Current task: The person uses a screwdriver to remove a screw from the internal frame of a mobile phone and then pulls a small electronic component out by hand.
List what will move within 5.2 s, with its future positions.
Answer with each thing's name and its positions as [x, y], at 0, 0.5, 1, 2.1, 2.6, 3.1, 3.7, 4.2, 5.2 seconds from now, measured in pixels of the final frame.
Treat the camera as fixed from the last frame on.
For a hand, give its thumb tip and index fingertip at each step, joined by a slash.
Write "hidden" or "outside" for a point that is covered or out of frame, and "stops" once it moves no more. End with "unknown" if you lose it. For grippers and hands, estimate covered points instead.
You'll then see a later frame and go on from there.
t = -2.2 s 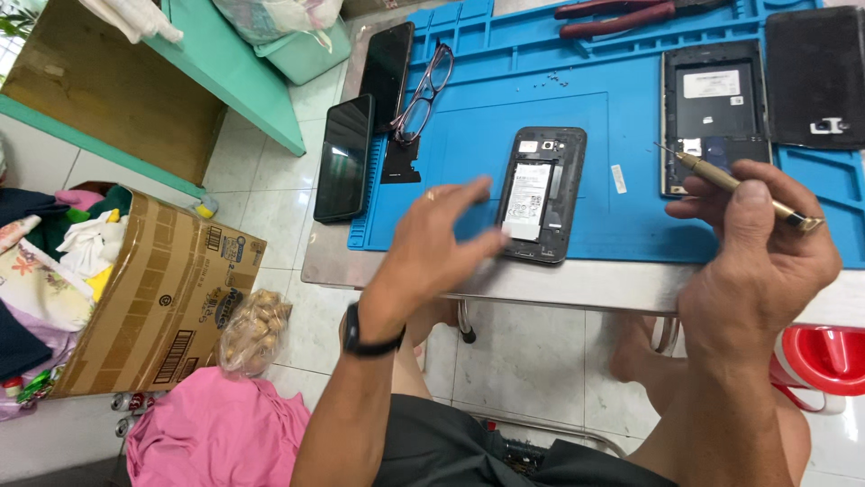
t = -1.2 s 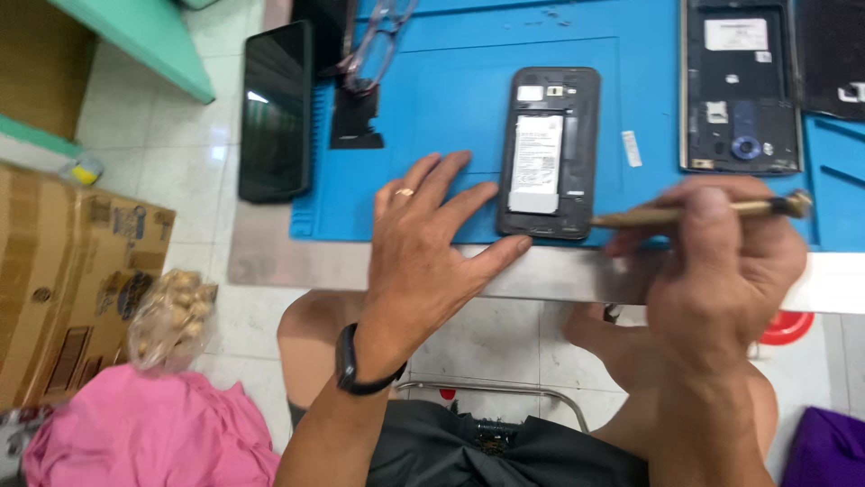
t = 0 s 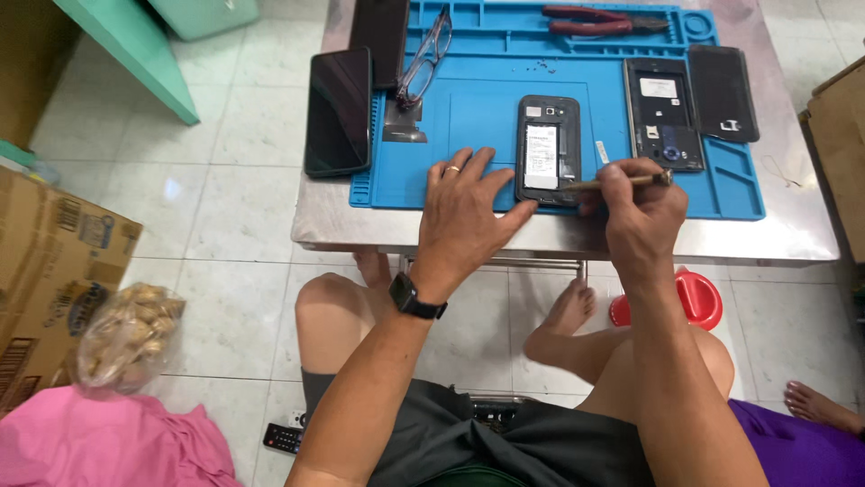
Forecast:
gold precision screwdriver: [615, 183] [648, 153] [639, 168] [667, 158] [663, 149] [653, 159] [662, 179] [650, 182] [638, 200]
left hand: [532, 209]/[510, 176] [538, 205]/[517, 174] [537, 208]/[516, 173] [534, 202]/[510, 162] [536, 203]/[515, 163] [536, 202]/[516, 161] [534, 202]/[512, 163] [534, 203]/[511, 165] [534, 206]/[518, 160]
right hand: [606, 164]/[598, 169] [633, 149]/[646, 134] [639, 153]/[619, 158] [693, 148]/[660, 141] [648, 138]/[637, 136] [632, 147]/[632, 152] [668, 159]/[642, 180] [647, 163]/[628, 183] [631, 182]/[614, 194]

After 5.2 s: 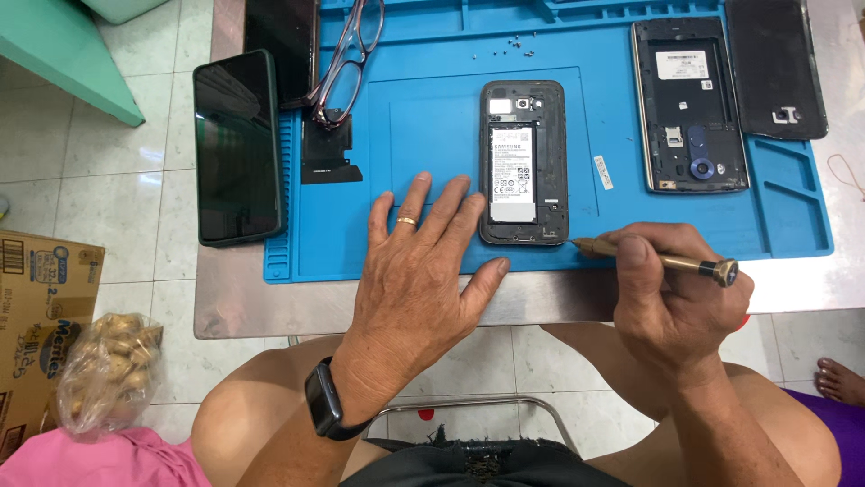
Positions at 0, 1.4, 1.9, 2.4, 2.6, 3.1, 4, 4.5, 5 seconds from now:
black phone with exposed white battery: [523, 162] [523, 162] [523, 162] [523, 156] [513, 146] [494, 143] [561, 159] [581, 171] [562, 175]
gold precision screwdriver: [649, 257] [637, 224] [647, 228] [639, 229] [609, 239] [596, 177] hidden hidden hidden
left hand: [503, 265]/[477, 200] [502, 278]/[493, 224] [499, 223]/[478, 190] [539, 164]/[466, 107] [499, 126]/[458, 109] [445, 147]/[464, 164] [552, 181]/[534, 140] [631, 240]/[556, 164] [614, 221]/[553, 178]
right hand: [638, 234]/[614, 243] [622, 199]/[618, 164] [609, 206]/[608, 168] [583, 227]/[562, 215] [566, 237]/[540, 224] [586, 205]/[547, 172] [619, 181]/[585, 121] [632, 185]/[602, 123] [594, 200]/[582, 142]

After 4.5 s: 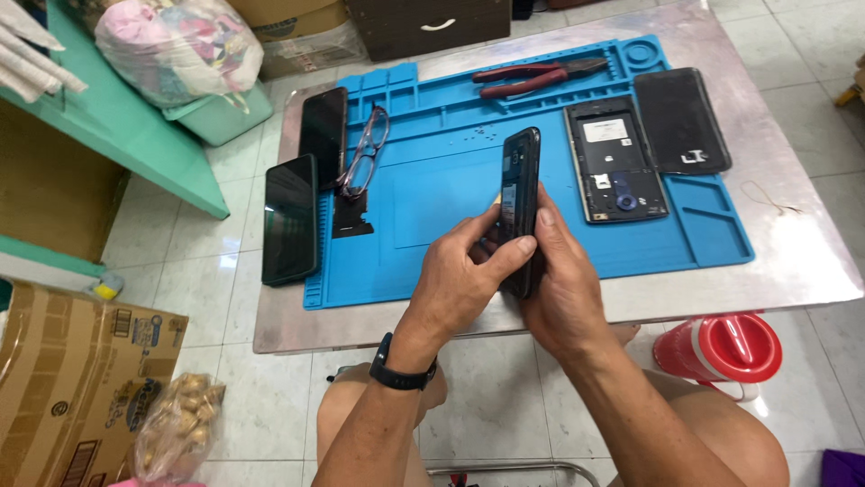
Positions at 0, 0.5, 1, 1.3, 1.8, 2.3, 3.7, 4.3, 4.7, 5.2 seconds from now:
black phone with exposed white battery: [520, 210] [507, 214] [502, 223] [497, 224] [491, 230] [486, 235] [537, 207] [545, 213] [551, 214] [559, 206]
left hand: [540, 247]/[503, 207] [521, 234]/[502, 216] [507, 247]/[479, 206] [507, 255]/[467, 181] [482, 247]/[446, 170] [475, 245]/[444, 169] [524, 289]/[464, 203] [513, 322]/[487, 259] [472, 308]/[497, 305] [470, 320]/[498, 331]
right hand: [545, 213]/[528, 176] [524, 227]/[517, 190] [517, 278]/[508, 200] [514, 280]/[504, 202] [512, 284]/[497, 208] [506, 289]/[493, 212] [596, 208]/[536, 198] [607, 214]/[555, 199] [611, 222]/[566, 207] [620, 206]/[563, 188]

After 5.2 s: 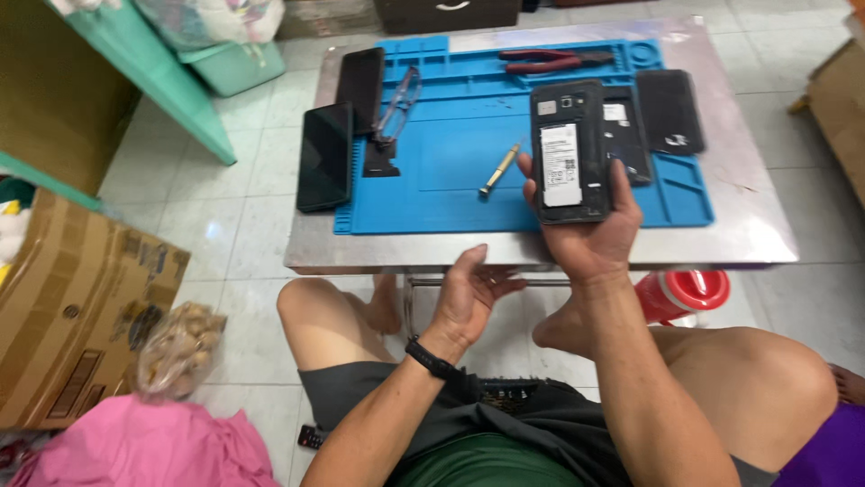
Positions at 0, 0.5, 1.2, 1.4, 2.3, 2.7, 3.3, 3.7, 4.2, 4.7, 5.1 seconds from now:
black phone with exposed white battery: [569, 150] [553, 125] [521, 158] [523, 164] [536, 143] [533, 144] [533, 153] [539, 146] [537, 145] [538, 161] [544, 148]
left hand: [483, 244]/[503, 257] [510, 273]/[516, 298] [486, 143]/[487, 124] [491, 147]/[490, 124] [504, 124]/[522, 104] [499, 126]/[520, 111] [494, 139]/[501, 103] [513, 132]/[505, 101] [505, 135]/[517, 104] [521, 141]/[516, 98] [536, 151]/[527, 122]
right hand: [615, 152]/[574, 136] [600, 123]/[548, 112] [558, 154]/[510, 150] [560, 158]/[514, 151] [572, 142]/[526, 135] [569, 149]/[524, 146] [568, 163]/[527, 157] [578, 144]/[525, 141] [579, 146]/[525, 144] [577, 156]/[534, 149] [582, 157]/[537, 149]

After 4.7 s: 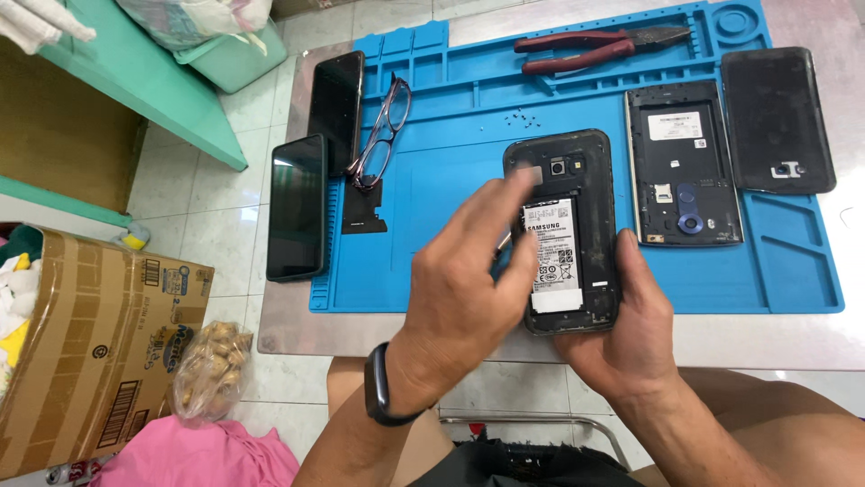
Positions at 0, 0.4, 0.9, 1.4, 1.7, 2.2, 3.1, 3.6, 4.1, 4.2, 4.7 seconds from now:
black phone with exposed white battery: [562, 231] [569, 225] [571, 237] [594, 241] [595, 250] [551, 261] [554, 248] [528, 284] [537, 308] [545, 307] [546, 275]
left hand: [529, 236]/[518, 173] [555, 242]/[539, 201] [580, 268]/[565, 252] [571, 280]/[524, 197] [560, 288]/[523, 211] [534, 242]/[526, 202] [552, 238]/[517, 167] [509, 288]/[549, 218] [494, 283]/[570, 238] [494, 277]/[576, 242] [497, 245]/[557, 222]
right hand: [623, 230]/[556, 211] [631, 232]/[562, 211] [649, 239]/[563, 219] [641, 245]/[574, 222] [640, 250]/[567, 219] [608, 247]/[546, 223] [611, 268]/[524, 241] [502, 359]/[544, 257] [521, 351]/[563, 276] [526, 352]/[565, 274] [538, 327]/[559, 261]

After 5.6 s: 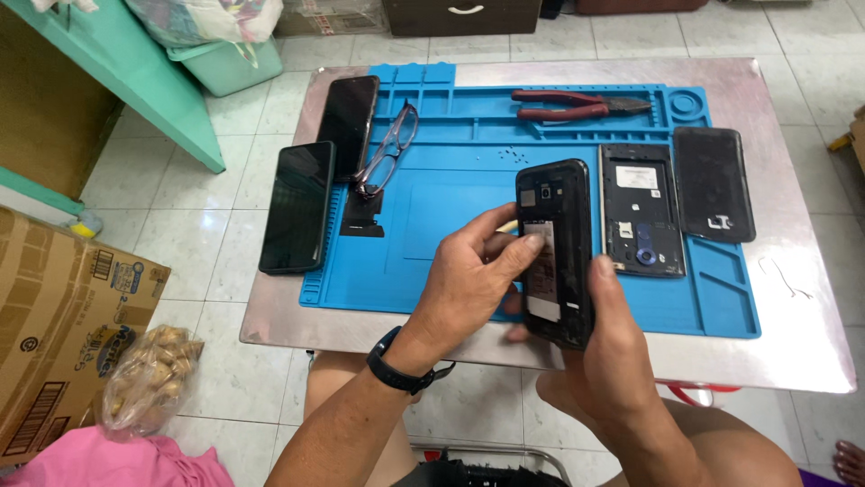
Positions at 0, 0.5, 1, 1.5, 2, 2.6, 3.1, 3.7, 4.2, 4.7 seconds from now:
black phone with exposed white battery: [556, 252] [559, 263] [568, 263] [562, 275] [548, 281] [552, 269] [557, 251] [529, 275] [541, 265] [533, 255]
left hand: [536, 238]/[537, 205] [526, 237]/[528, 205] [560, 259]/[539, 199] [609, 352]/[575, 218] [585, 344]/[584, 238] [587, 357]/[577, 228] [541, 254]/[531, 212] [510, 238]/[487, 197] [521, 237]/[521, 223] [509, 223]/[472, 174]
right hand: [597, 259]/[530, 242] [608, 244]/[542, 243] [615, 232]/[550, 243] [591, 261]/[543, 267] [559, 270]/[546, 224] [558, 314]/[581, 230] [599, 242]/[543, 224] [564, 266]/[519, 257] [592, 258]/[559, 258] [571, 282]/[553, 249]

